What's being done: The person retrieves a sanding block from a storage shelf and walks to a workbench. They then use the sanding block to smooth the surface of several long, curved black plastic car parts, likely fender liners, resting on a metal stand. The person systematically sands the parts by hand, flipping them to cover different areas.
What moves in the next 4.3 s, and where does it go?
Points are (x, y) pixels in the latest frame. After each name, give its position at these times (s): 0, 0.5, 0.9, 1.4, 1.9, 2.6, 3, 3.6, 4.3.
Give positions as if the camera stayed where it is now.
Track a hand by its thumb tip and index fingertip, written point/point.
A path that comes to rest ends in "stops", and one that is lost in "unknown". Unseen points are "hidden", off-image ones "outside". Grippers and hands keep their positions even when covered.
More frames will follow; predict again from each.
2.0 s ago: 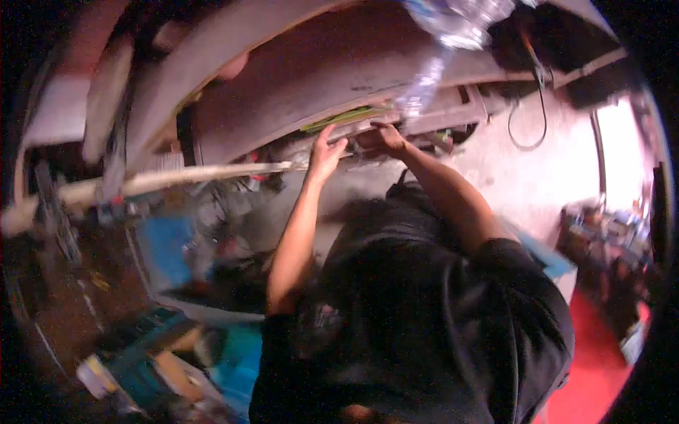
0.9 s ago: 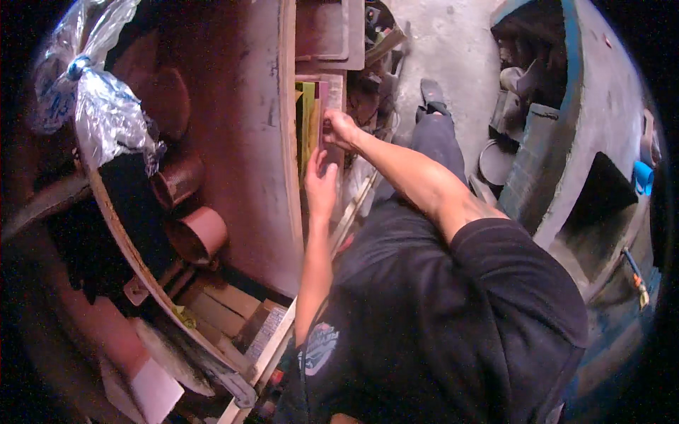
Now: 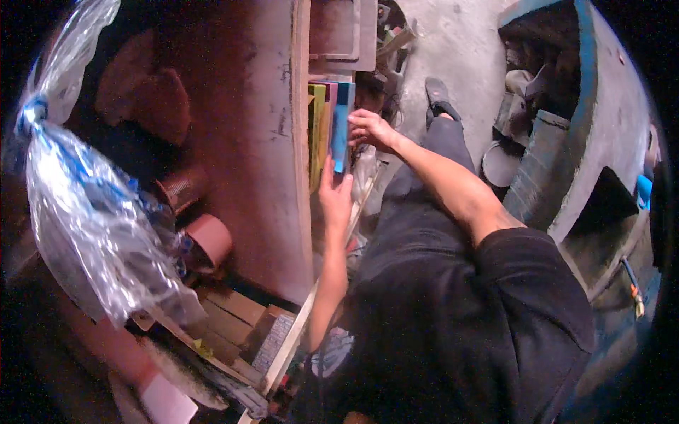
blue plastic tray: (341, 127) (369, 137) (378, 142) (382, 141) (396, 140) (405, 155) stops
stack of yellow sandpaper sheets: hidden (347, 128) (347, 128) (351, 122) (352, 118) (356, 124) (355, 121) (363, 129) (374, 139)
left hand: (349, 176)/(328, 156) (347, 177)/(337, 161) (367, 174)/(352, 152) (366, 152)/(348, 126) (353, 147)/(344, 122) (346, 149)/(340, 125) (348, 148)/(340, 126) (346, 149)/(339, 127) (358, 156)/(352, 130)
right hand: (348, 118)/(346, 118) (396, 131)/(400, 125) (411, 131)/(414, 123) (411, 131)/(411, 123) (407, 133)/(408, 125) (390, 145)/(385, 136) (353, 136)/(364, 133) (360, 131)/(369, 133) (393, 139)/(401, 128)

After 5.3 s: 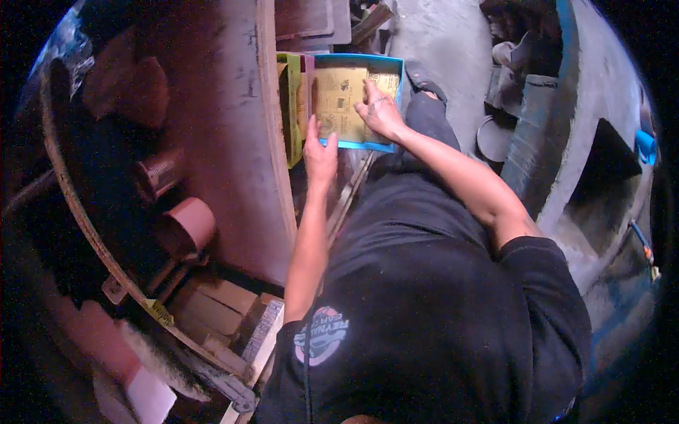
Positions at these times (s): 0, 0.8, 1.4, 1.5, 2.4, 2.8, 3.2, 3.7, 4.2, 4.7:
pink plastic tray: (308, 98) (308, 98) (306, 95) (306, 95) (338, 108) (339, 108) (341, 108) (346, 108) (355, 110) (354, 110)
stack of yellow sandpaper sheets: (350, 104) (376, 96) (388, 94) stops
curled yellow sandpaper rolls: hidden hidden hidden hidden (321, 109) (349, 107) (380, 110) stops
left hand: (336, 135)/(311, 117) (349, 118)/(315, 96) (311, 138)/(294, 125) (313, 136)/(298, 123) (308, 140)/(297, 129) (355, 141)/(333, 116) (327, 112)/(297, 99) (330, 122)/(302, 103) (317, 110)/(300, 98) (313, 110)/(308, 109)
right hand: (357, 106)/(365, 81) (360, 108)/(365, 95) (302, 115)/(309, 95) (296, 117)/(303, 103) (375, 117)/(377, 109) (376, 113)/(379, 96) (381, 117)/(383, 99) (400, 116)/(401, 100) (413, 117)/(413, 103) (414, 117)/(412, 105)

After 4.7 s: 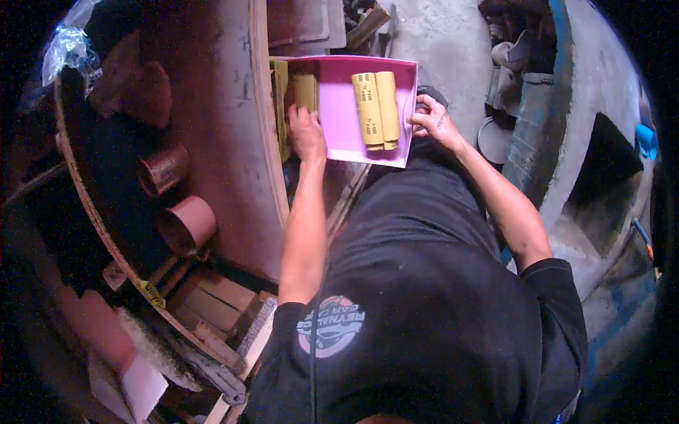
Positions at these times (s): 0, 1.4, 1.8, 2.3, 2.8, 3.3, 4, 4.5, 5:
blue plastic tray: hidden hidden (369, 105) (359, 104) (324, 80) (305, 80) hidden hidden hidden
pink plastic tray: (350, 111) (382, 103) (318, 90) (319, 94) (300, 91) (292, 83) hidden hidden hidden
gray sandpaper sheet with yellow back: (303, 93) (329, 135) (313, 159) (310, 171) (309, 174) (306, 140) outside hidden hidden
left hand: (311, 113)/(306, 111) (296, 152)/(302, 144) (290, 192)/(296, 185) (288, 209)/(292, 201) (288, 214)/(292, 207) (282, 183)/(285, 173) outside unknown
right hand: (409, 117)/(408, 105) (385, 117)/(385, 104) (382, 111)/(382, 90) (364, 118)/(360, 103) (303, 116)/(319, 94) (297, 123)/(302, 104) outside unknown

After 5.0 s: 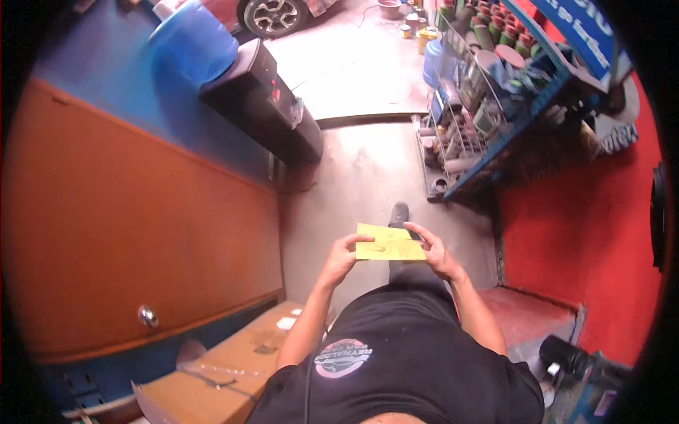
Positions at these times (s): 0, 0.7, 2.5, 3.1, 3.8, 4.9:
gray sandpaper sheet with yellow back: (388, 244) (329, 45) outside (192, 17) (158, 49) (122, 92)
left hand: (372, 251)/(374, 239) (317, 55)/(303, 51) outside (186, 21)/(186, 22) (153, 53)/(153, 54) (119, 97)/(119, 97)
right hand: (411, 250)/(401, 233) (342, 33)/(345, 34) outside (192, 13)/(192, 15) (158, 45)/(160, 45) (123, 90)/(124, 90)

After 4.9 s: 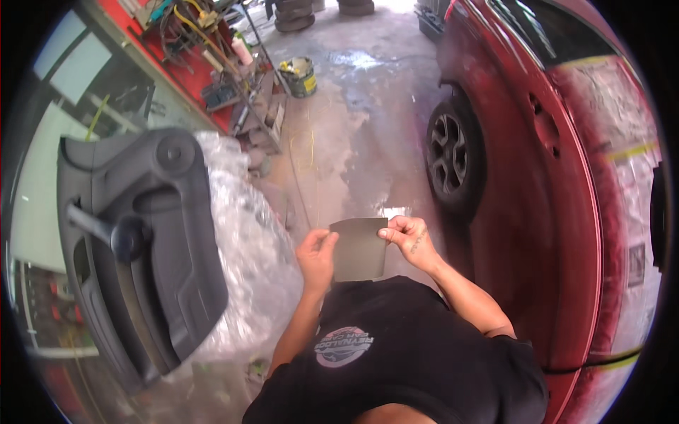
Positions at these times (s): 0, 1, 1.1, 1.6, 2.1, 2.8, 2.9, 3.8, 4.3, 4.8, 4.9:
gray sandpaper sheet with yellow back: (359, 249) (315, 33) (317, 26) outside outside outside outside outside (213, 10) (193, 20) (190, 22)
left hand: (334, 236)/(331, 236) (301, 29)/(300, 30) (304, 25)/(303, 26) outside outside outside outside outside (210, 11)/(210, 12) (191, 23)/(191, 24) (187, 24)/(187, 25)
right hand: (380, 235)/(382, 238) (327, 35)/(330, 39) (327, 28)/(331, 32) outside outside outside outside outside/(244, 0) (216, 6)/(213, 8) (195, 16)/(195, 18) (192, 19)/(192, 21)

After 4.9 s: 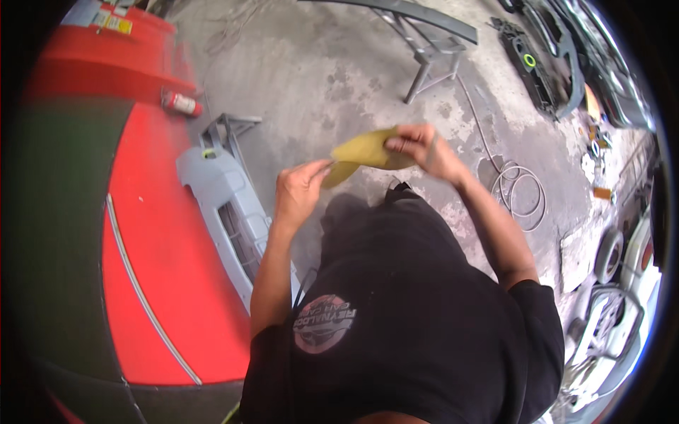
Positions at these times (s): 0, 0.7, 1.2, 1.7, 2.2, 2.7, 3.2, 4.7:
gray sandpaper sheet with yellow back: (366, 152) outside outside outside outside outside outside outside
left hand: (324, 172)/(325, 162) outside outside outside outside outside outside outside
right hand: (399, 137)/(394, 135) outside outside outside outside outside outside outside

